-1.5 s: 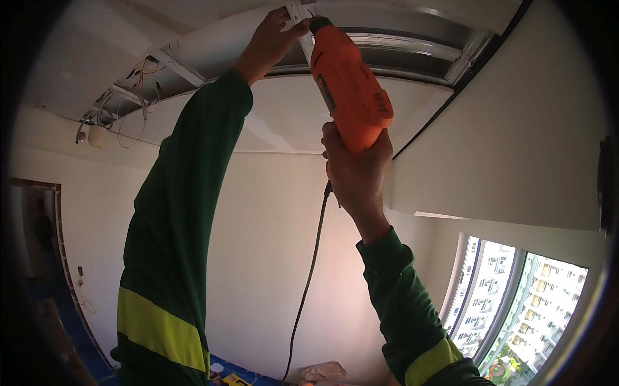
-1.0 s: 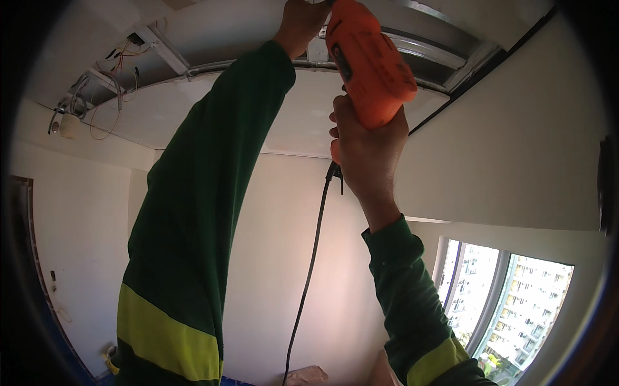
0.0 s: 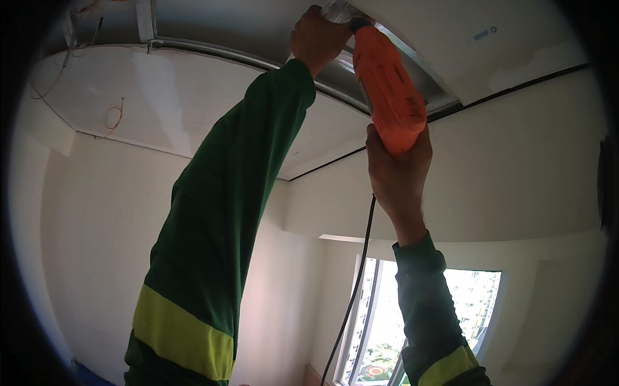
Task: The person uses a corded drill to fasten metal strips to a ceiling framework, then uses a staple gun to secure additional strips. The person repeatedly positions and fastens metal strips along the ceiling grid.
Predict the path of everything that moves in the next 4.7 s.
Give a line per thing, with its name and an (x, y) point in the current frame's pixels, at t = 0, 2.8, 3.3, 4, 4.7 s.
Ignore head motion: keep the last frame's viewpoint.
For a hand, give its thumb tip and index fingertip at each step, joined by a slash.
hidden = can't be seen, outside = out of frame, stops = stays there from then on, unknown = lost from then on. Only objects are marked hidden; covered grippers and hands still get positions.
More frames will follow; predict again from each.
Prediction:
orange corded drill: (389, 89) hidden hidden outside hidden
left hand: (361, 22)/(324, 19) outside outside outside unknown

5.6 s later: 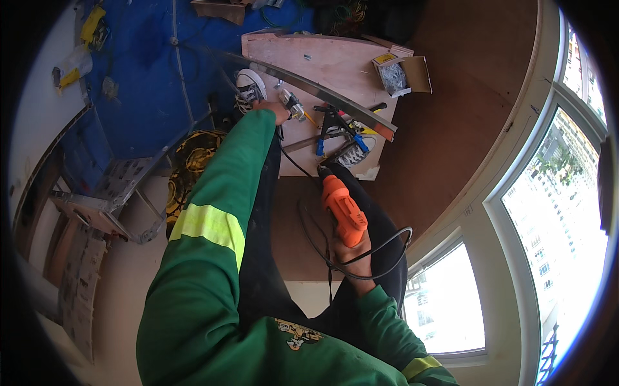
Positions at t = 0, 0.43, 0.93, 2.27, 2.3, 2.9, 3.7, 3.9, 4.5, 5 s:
orange corded drill: (343, 209) (342, 197) (344, 197) (348, 195) (348, 192) (354, 190) (362, 187) (360, 188) (362, 187) (356, 187)
white power strip: (291, 103) (291, 103) (290, 99) (279, 104) (280, 101) (281, 103) (279, 106) (279, 106) (289, 121) (292, 112)
left hand: (286, 112)/(277, 109) (281, 106)/(272, 106) (275, 101)/(269, 99) (259, 99)/(258, 94) (260, 97)/(260, 92) (263, 99)/(267, 91) (283, 88)/(285, 81) (259, 90)/(259, 87) (281, 99)/(279, 97) (277, 95)/(281, 86)
right hand: (335, 236)/(342, 219) (336, 225)/(342, 205) (334, 224)/(340, 210) (336, 220)/(338, 206) (336, 219)/(338, 205) (339, 216)/(343, 202) (347, 210)/(349, 197) (344, 213)/(346, 200) (345, 213)/(349, 198) (338, 213)/(345, 202)

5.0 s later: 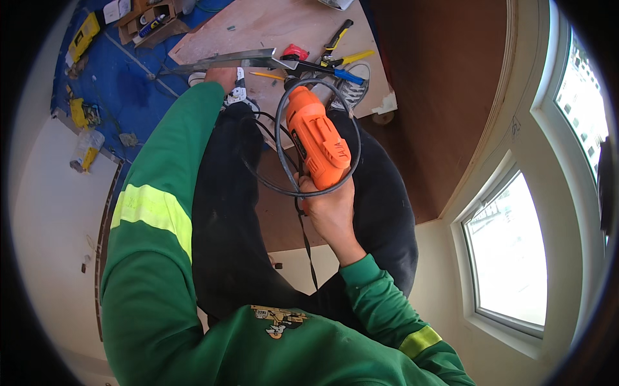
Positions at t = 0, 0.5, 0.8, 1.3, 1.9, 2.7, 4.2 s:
orange corded drill: (317, 138) (310, 144) (288, 170) (162, 339) hidden hidden hidden
left hand: (233, 73)/(234, 63) (219, 82)/(216, 71) (210, 120)/(200, 110) (174, 230)/(173, 213) (152, 383)/(108, 363) unknown
right hand: (303, 179)/(310, 162) (299, 188)/(305, 166) (295, 207)/(300, 172) (228, 356)/(172, 345) unknown

